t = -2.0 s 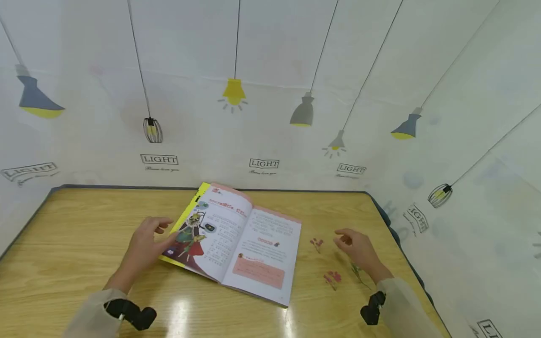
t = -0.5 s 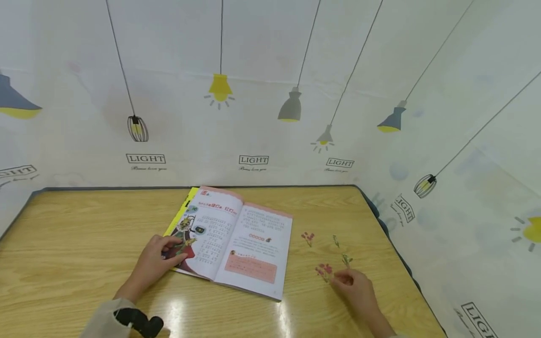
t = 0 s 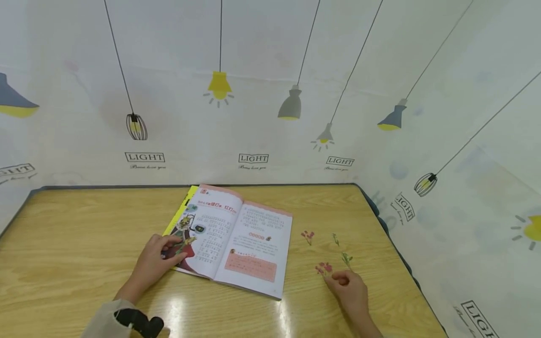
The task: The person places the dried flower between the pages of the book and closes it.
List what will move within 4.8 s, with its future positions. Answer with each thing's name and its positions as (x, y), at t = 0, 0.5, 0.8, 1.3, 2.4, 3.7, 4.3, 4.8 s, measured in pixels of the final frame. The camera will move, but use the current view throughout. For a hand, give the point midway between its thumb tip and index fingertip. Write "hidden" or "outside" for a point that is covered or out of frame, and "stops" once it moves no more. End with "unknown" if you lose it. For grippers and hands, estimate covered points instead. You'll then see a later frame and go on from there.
larger pink dried flower: (324, 269) (324, 269) (322, 268) (323, 268) (320, 269) (302, 250) (286, 245) (275, 238)
right hand: (326, 271) (325, 272) (323, 271) (324, 272) (327, 270) (309, 255) (294, 249) (283, 242)

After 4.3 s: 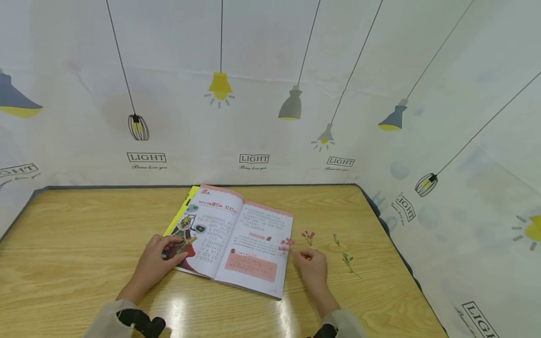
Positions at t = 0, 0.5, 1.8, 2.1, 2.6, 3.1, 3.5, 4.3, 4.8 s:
larger pink dried flower: (287, 245) (275, 239) (257, 238) stops
right hand: (294, 249) (283, 242) (266, 239) (266, 241) (264, 241) (269, 240) (283, 238) (286, 241) (286, 242)

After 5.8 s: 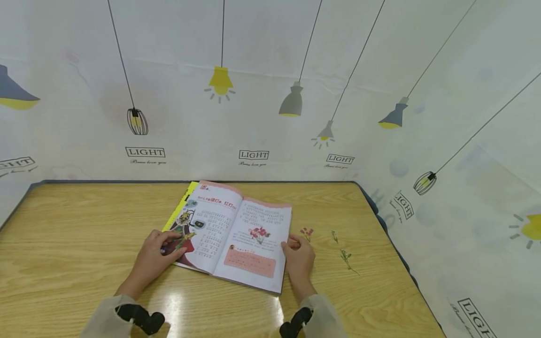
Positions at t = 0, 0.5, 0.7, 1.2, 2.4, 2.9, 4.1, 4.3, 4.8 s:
right hand: (286, 236) (286, 236) (286, 236) (285, 232) (280, 220) (276, 215) (259, 201) (256, 200) (247, 195)

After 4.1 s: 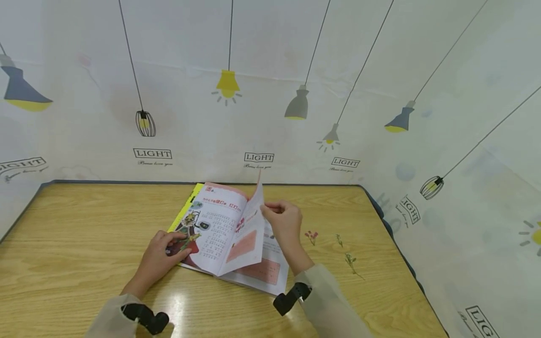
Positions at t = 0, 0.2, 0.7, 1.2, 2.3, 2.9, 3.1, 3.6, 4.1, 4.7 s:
left hand: (194, 239) (194, 239) (194, 238) (194, 239) (194, 239) (192, 239) (191, 239) (177, 238) (167, 232) (178, 240)
right hand: (264, 203) (261, 202) (252, 197) (241, 193) (217, 189) (204, 192) (201, 192) (193, 196) (188, 201) (187, 209)

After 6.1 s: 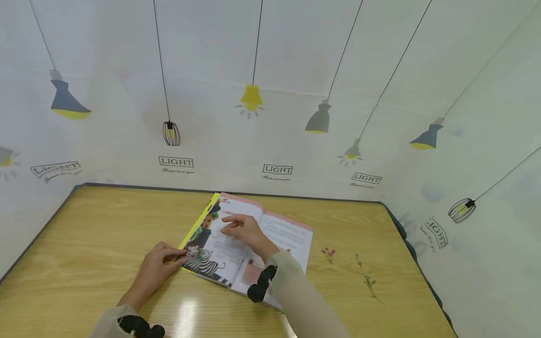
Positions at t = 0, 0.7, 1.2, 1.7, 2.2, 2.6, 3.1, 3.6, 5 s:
right hand: (225, 223) (261, 232) (289, 239) (314, 245) (333, 249) (335, 251) (331, 253) stops

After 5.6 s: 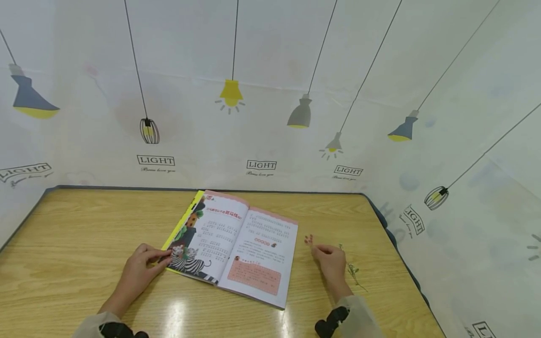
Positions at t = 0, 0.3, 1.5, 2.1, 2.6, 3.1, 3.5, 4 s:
smaller pink dried flower: (309, 240) (306, 239) (280, 233) (275, 231) (271, 229) (269, 234) stops
right hand: (312, 244) (310, 242) (285, 237) (278, 235) (274, 234) (273, 238) stops

